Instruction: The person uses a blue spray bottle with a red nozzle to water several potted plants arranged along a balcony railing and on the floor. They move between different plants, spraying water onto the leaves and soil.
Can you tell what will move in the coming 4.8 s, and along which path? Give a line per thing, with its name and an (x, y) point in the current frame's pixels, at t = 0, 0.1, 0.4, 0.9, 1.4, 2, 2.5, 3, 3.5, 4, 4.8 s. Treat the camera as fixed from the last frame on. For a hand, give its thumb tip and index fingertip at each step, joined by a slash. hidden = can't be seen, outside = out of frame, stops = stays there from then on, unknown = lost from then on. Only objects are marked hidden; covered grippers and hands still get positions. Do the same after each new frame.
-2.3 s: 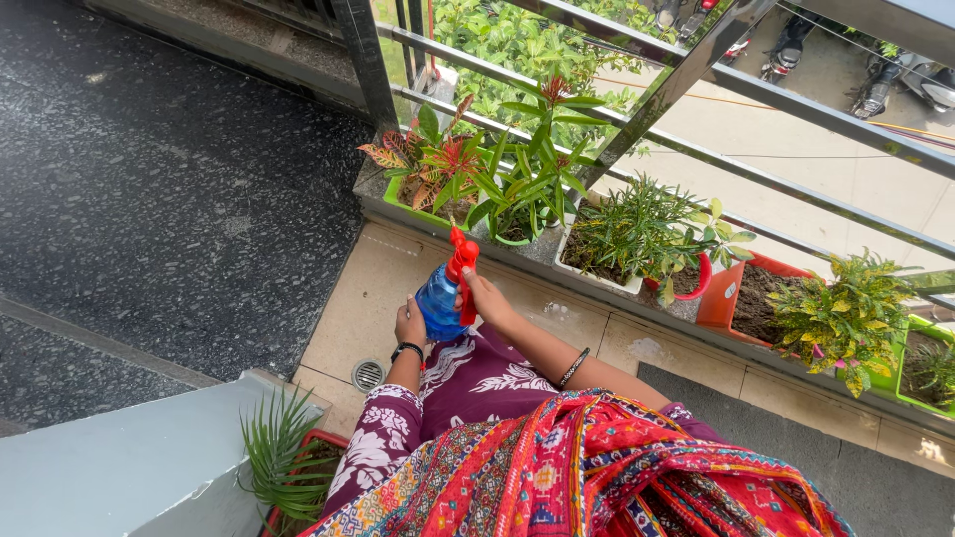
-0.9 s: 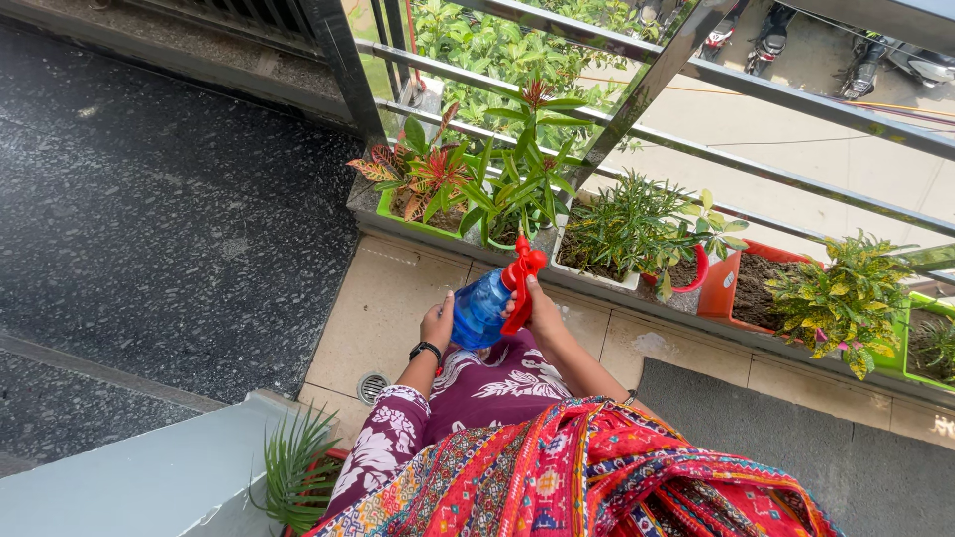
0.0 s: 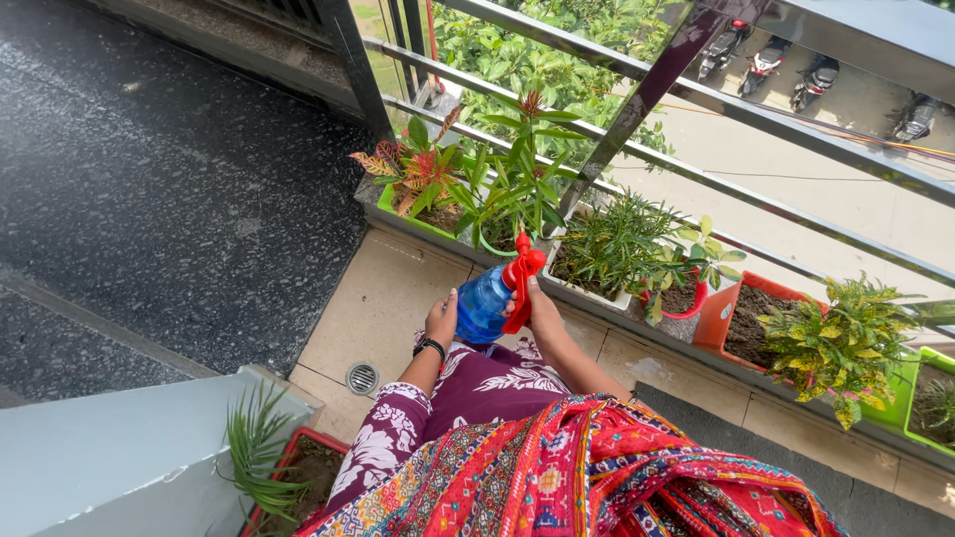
blue spray bottle with red nozzle: (494, 297) (492, 295) (504, 302) (521, 326) (568, 401) (595, 449) (513, 480) (431, 453) (436, 440) (446, 416) (454, 402)
left hand: (455, 288)/(455, 299) (455, 291)/(461, 301) (472, 297)/(475, 305) (485, 341)/(487, 340) (533, 429)/(545, 421) (574, 489)/(570, 428) (503, 498)/(484, 456) (428, 483)/(413, 446) (432, 469)/(421, 433) (442, 447)/(432, 417) (434, 436)/(430, 406)
right hand: (535, 277)/(514, 297) (533, 277)/(513, 296) (539, 279)/(523, 300) (547, 299)/(542, 323) (587, 381)/(597, 399) (611, 430)/(623, 437) (543, 506)/(504, 525) (433, 463)/(408, 475) (429, 447)/(417, 452) (438, 417)/(429, 419) (455, 362)/(446, 363)

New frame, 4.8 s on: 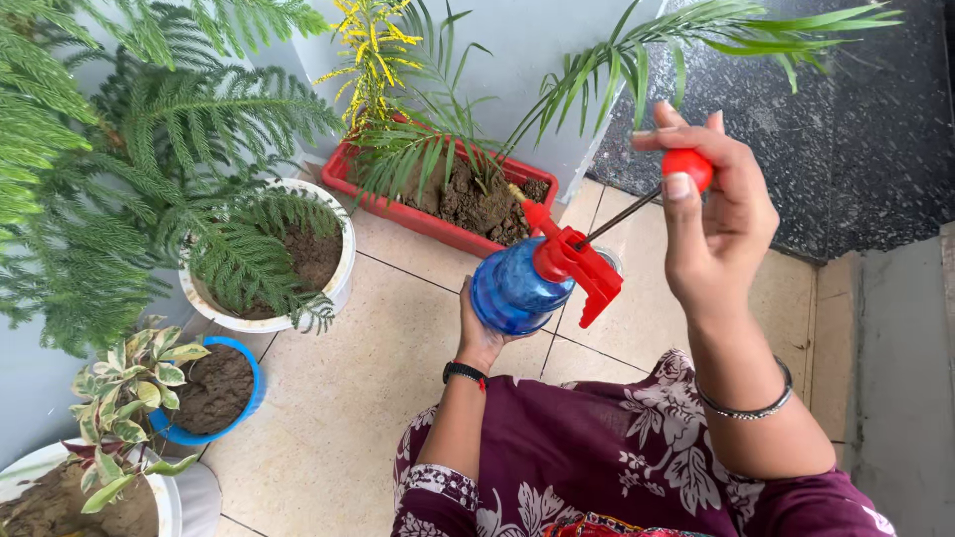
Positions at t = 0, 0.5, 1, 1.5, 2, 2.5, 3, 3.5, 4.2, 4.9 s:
blue spray bottle with red nozzle: (534, 276) (519, 274) (547, 264) (577, 251) (562, 253) (547, 256) (547, 257) (548, 258) (541, 257) (490, 283)
left hand: (464, 278)/(507, 272) (461, 284)/(505, 279) (458, 274)/(511, 273) (497, 280)/(518, 270) (490, 288)/(509, 273) (486, 287)/(506, 280) (486, 288)/(504, 281) (485, 286)/(505, 278) (478, 281)/(498, 278) (442, 305)/(480, 304)
right hand: (679, 184)/(672, 160) (593, 259)/(578, 254) (625, 263)/(588, 291) (661, 257)/(605, 272) (638, 258)/(587, 273) (609, 249)/(567, 268) (606, 253)/(566, 274) (606, 259)/(564, 276) (590, 256)/(554, 277) (518, 271)/(501, 296)

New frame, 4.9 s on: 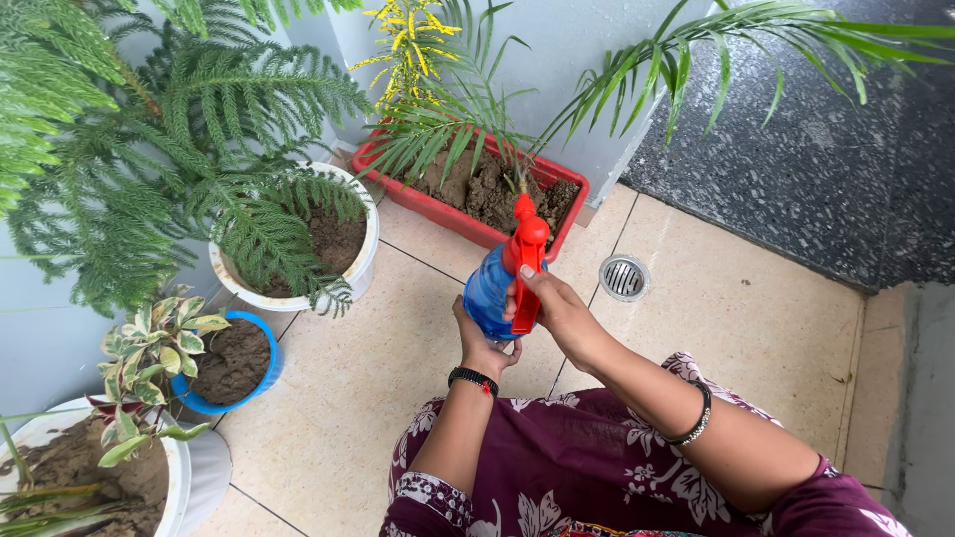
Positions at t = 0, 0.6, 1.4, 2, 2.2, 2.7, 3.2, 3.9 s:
blue spray bottle with red nozzle: (504, 280) (483, 284) (498, 278) (495, 277) (497, 278) (497, 280) (492, 283) (524, 281)
left hand: (455, 298)/(494, 301) (443, 319)/(485, 307) (452, 308)/(497, 303) (449, 312)/(496, 307) (451, 311)/(497, 306) (450, 315)/(497, 310) (446, 319)/(490, 313) (469, 307)/(510, 313)
right hand: (531, 270)/(512, 293) (507, 275)/(494, 301) (536, 256)/(521, 287) (531, 253)/(517, 285) (537, 251)/(516, 283) (529, 257)/(514, 285) (521, 257)/(505, 287) (560, 254)/(540, 277)

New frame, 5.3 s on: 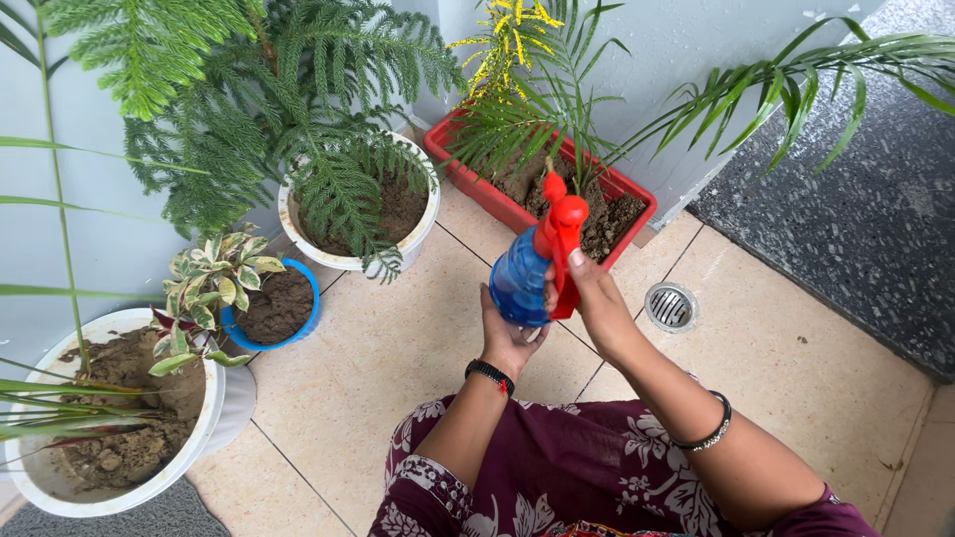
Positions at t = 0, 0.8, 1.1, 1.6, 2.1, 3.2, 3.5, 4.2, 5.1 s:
blue spray bottle with red nozzle: (534, 265) (540, 180) (539, 193) (536, 207) (530, 217) (539, 232) (509, 237) (509, 252) (510, 235)
left hand: (480, 287)/(525, 289) (493, 242)/(518, 233) (492, 248)/(514, 242) (491, 257)/(512, 254) (486, 260)/(513, 259) (457, 269)/(502, 248) (423, 301)/(474, 263) (444, 357)/(471, 277) (445, 320)/(489, 264)
right hand: (580, 253)/(548, 278) (598, 109)/(566, 148) (603, 128)/(573, 163) (582, 148)/(560, 178) (560, 159)/(540, 194) (620, 206)/(586, 249) (626, 170)/(563, 229) (653, 202)/(598, 269) (622, 183)/(563, 215)

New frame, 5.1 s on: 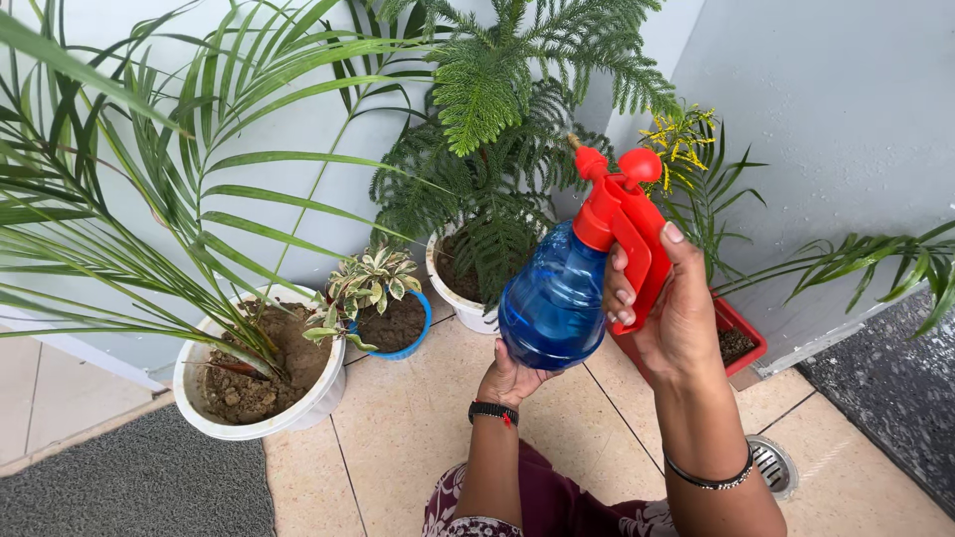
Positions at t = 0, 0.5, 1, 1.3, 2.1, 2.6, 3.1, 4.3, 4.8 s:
blue spray bottle with red nozzle: (571, 273) (568, 274) (575, 273) (564, 277) (541, 277) (538, 276) (536, 277) (529, 285) (523, 288)
left hand: (498, 346)/(543, 312) (490, 334)/(546, 316) (489, 324)/(547, 319) (483, 323)/(541, 318) (465, 330)/(525, 310) (472, 336)/(524, 303) (474, 341)/(516, 299) (479, 312)/(537, 306) (483, 313)/(535, 305)
right hand: (671, 223)/(621, 243) (652, 225)/(611, 255) (678, 222)/(620, 256) (645, 240)/(605, 261) (614, 249)/(573, 275) (613, 250)/(581, 278) (618, 253)/(586, 284) (569, 232)/(549, 266) (553, 239)/(538, 274)

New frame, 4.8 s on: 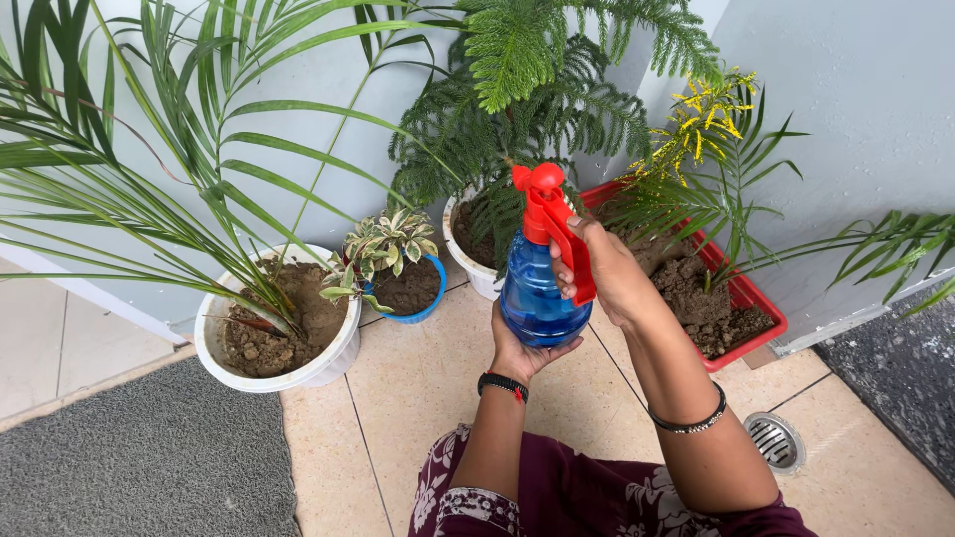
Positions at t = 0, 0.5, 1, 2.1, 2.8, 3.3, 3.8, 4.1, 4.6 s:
blue spray bottle with red nozzle: (543, 268) (543, 281) (554, 265) (594, 270) (608, 313) (587, 312) (583, 302) stops
left hand: (501, 291)/(555, 287) (514, 301)/(560, 293) (506, 292)/(562, 293) (530, 291)/(583, 304) (564, 345)/(605, 339) (554, 344)/(595, 332) (546, 330)/(584, 323) stops
right hand: (578, 218)/(560, 254) (551, 235)/(543, 270) (589, 214)/(570, 245) (652, 213)/(621, 242) (655, 283)/(636, 311) (621, 287)/(607, 317) (621, 266)/(599, 300) stops

